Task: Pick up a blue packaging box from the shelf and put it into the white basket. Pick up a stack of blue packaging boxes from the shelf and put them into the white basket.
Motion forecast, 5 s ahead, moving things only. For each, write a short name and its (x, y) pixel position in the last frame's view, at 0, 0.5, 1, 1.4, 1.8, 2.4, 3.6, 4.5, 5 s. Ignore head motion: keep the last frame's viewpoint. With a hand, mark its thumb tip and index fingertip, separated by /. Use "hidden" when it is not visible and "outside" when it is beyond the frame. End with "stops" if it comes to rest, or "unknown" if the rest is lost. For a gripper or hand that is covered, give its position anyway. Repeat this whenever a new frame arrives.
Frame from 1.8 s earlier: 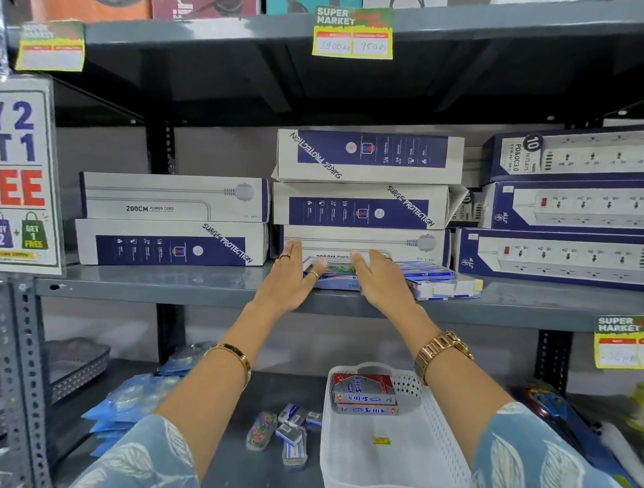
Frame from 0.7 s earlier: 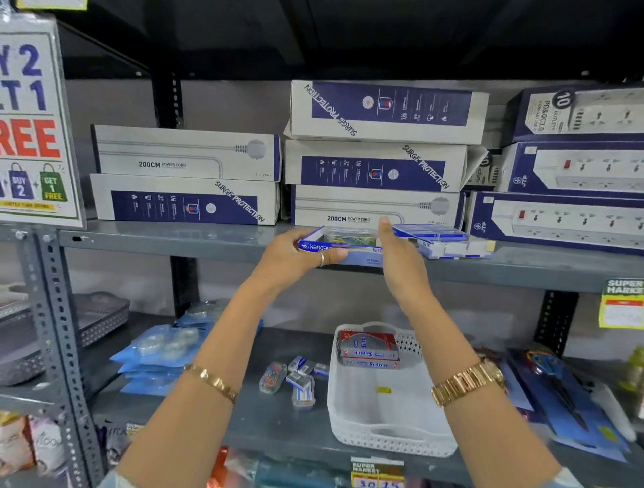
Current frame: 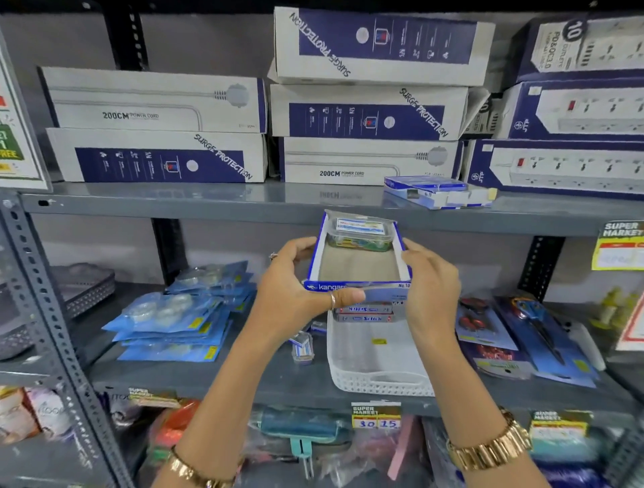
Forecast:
open blue cardboard box: (358, 257) (360, 307) (366, 337) (362, 354) (361, 357) (358, 352) stops
stack of blue staple boxes in a carton: (438, 192) (438, 192) (438, 192) (438, 192) (438, 192) (438, 192) (432, 193) (444, 202) (457, 236)
left hand: (370, 297)/(329, 238) (364, 338)/(342, 295) (369, 364)/(357, 333) (343, 368)/(337, 358) (340, 357)/(339, 345) (385, 278)/(375, 264) (461, 208)/(401, 182) (463, 212)/(429, 196) (471, 276)/(445, 208)
right hand: (404, 252)/(382, 245) (395, 308)/(380, 292) (389, 344)/(379, 324) (387, 363)/(372, 347) (383, 354)/(380, 342) (429, 267)/(428, 260) (469, 149)/(468, 168) (498, 148)/(478, 166) (521, 205)/(506, 207)

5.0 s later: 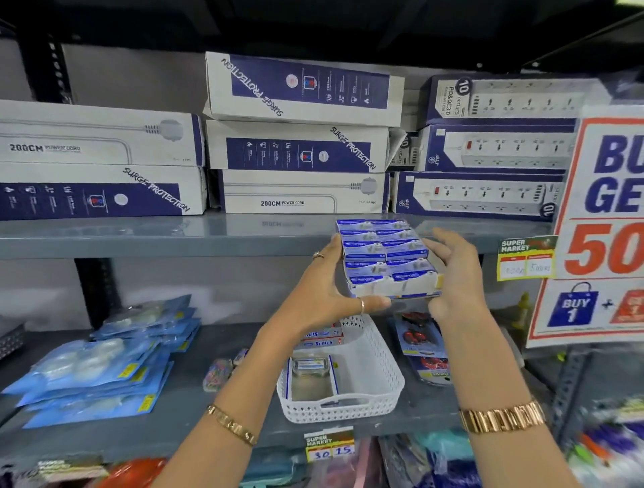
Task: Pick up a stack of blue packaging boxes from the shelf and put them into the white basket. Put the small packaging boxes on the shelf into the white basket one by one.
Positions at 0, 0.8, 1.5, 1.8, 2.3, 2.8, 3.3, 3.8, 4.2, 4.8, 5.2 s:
stack of blue staple boxes in a carton: (386, 260) (364, 340) (361, 377) stops
small blue staple box: (245, 374) (245, 374) (245, 374) (245, 374) (245, 374) (245, 374) (245, 374) (241, 372) (259, 349) (348, 364) (367, 385)
left hand: (392, 297)/(370, 236) (351, 372)/(351, 325) (357, 398)/(341, 339) (350, 402)/(342, 337) (343, 394)/(328, 332) (279, 369)/(252, 332) (240, 401)/(207, 373) (246, 407)/(210, 390) (249, 397)/(221, 392) (279, 415)/(258, 391) (283, 404)/(257, 375)
right hand: (431, 231)/(419, 233) (386, 334)/(374, 328) (371, 366)/(374, 368) (369, 365)/(368, 366) (366, 355)/(361, 357) (313, 342)/(310, 325) (251, 360)/(246, 347) (240, 380)/(244, 365) (260, 348)/(262, 354) (350, 360)/(344, 357) (360, 388)/(361, 382)

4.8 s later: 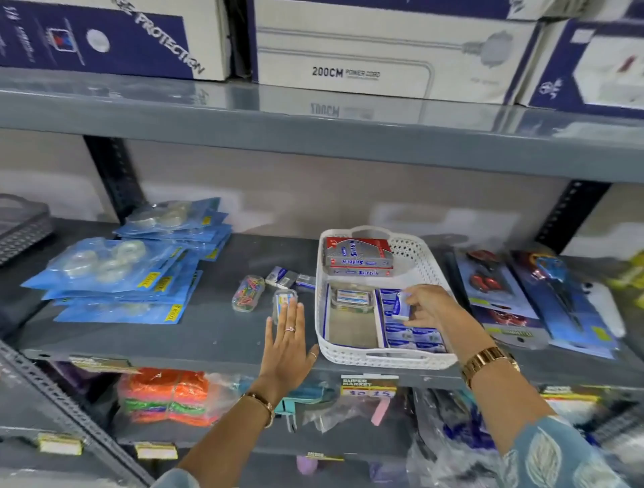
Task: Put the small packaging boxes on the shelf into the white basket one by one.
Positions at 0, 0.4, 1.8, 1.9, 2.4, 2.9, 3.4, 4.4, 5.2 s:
small blue staple box: (401, 306) (423, 334) hidden hidden hidden hidden hidden hidden hidden
clear plastic case with label: (285, 303) (285, 303) (282, 308) (282, 308) (276, 277) (342, 294) (345, 309) stops
left hand: (315, 349)/(293, 317) (321, 339)/(293, 302) (281, 347)/(245, 306) (279, 346)/(245, 307) (278, 345)/(246, 306) (285, 335)/(258, 341) (295, 336)/(279, 309) (256, 342)/(231, 313) (250, 342)/(220, 311)
right hand: (406, 303)/(399, 298) (414, 337)/(418, 332) (285, 318)/(280, 292) (288, 323)/(278, 291) (266, 295)/(279, 265) (327, 294)/(351, 285) (331, 313)/(365, 300) (291, 285)/(272, 272) (260, 293)/(242, 289)

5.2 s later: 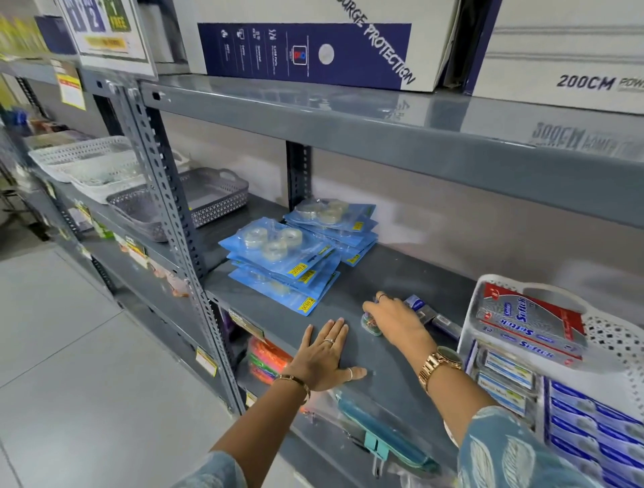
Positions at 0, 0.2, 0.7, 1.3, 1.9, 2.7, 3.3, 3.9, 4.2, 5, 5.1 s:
clear case of colored paper clips: (371, 322) (379, 306) (473, 321) (509, 409) (499, 428) (500, 433) (499, 430) (492, 428) stops
left hand: (366, 367)/(345, 320) (364, 366)/(345, 321) (373, 362)/(350, 321) (414, 384)/(402, 345) (414, 385)/(403, 345) (414, 385)/(402, 345) (414, 386)/(402, 346) (415, 386)/(399, 345) (405, 378)/(390, 338) (397, 348)/(377, 307) (396, 349)/(377, 307)
right hand: (390, 319)/(372, 306) (379, 326)/(379, 296) (494, 307)/(478, 307) (512, 413)/(505, 384) (502, 408)/(495, 406) (503, 404)/(498, 411) (505, 416)/(494, 404) (511, 388)/(502, 387) (478, 329)/(474, 325) (413, 318)/(426, 308) (411, 316)/(427, 307)

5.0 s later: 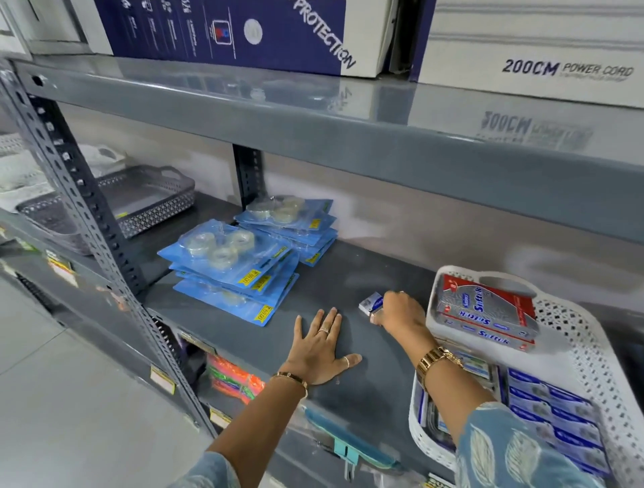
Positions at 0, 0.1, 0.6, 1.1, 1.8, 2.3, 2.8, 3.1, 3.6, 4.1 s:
small blue staple box: (379, 311) (377, 310) (403, 280) (498, 334) (604, 476) (579, 470) hidden hidden hidden hidden
left hand: (359, 351)/(338, 309) (359, 352)/(338, 309) (359, 353)/(338, 310) (358, 352)/(335, 317) (379, 388)/(373, 357) (380, 389)/(373, 357) (381, 388)/(372, 355) (369, 377)/(355, 343) (356, 356)/(339, 324) (356, 350)/(334, 312)
right hand: (375, 318)/(388, 305) (373, 316)/(389, 305) (412, 272)/(398, 280) (500, 328)/(496, 335) outside outside/(623, 480) (615, 487)/(622, 467) (558, 409)/(556, 402) (423, 309)/(422, 300) (374, 299)/(379, 295)

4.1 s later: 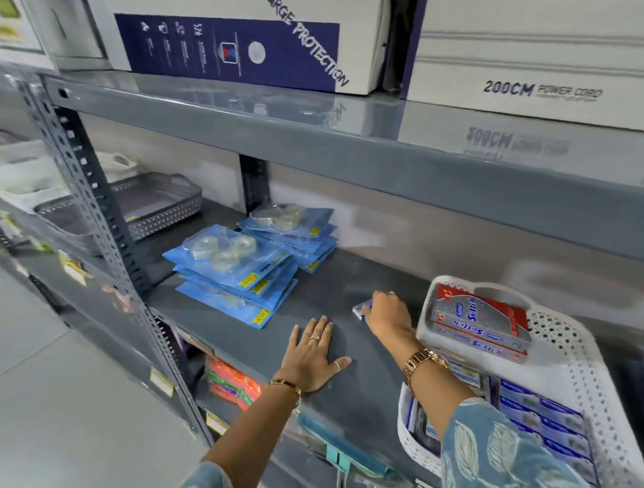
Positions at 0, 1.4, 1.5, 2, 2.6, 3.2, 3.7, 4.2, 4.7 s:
small blue staple box: (362, 309) (420, 321) (437, 336) (528, 457) (522, 458) (517, 461) hidden hidden hidden
left hand: (349, 354)/(329, 317) (347, 357)/(335, 331) (352, 365)/(343, 338) (365, 386)/(359, 357) (366, 387)/(360, 356) (366, 387)/(360, 357) (367, 387)/(360, 357) (366, 381)/(357, 349) (367, 355)/(356, 326)
right hand: (369, 305)/(375, 302) (422, 333)/(418, 306) (439, 349)/(437, 318) outside/(523, 452) (533, 487)/(510, 461) (520, 478)/(509, 472) (517, 442)/(500, 437) (433, 342)/(424, 330) (391, 321)/(391, 308)

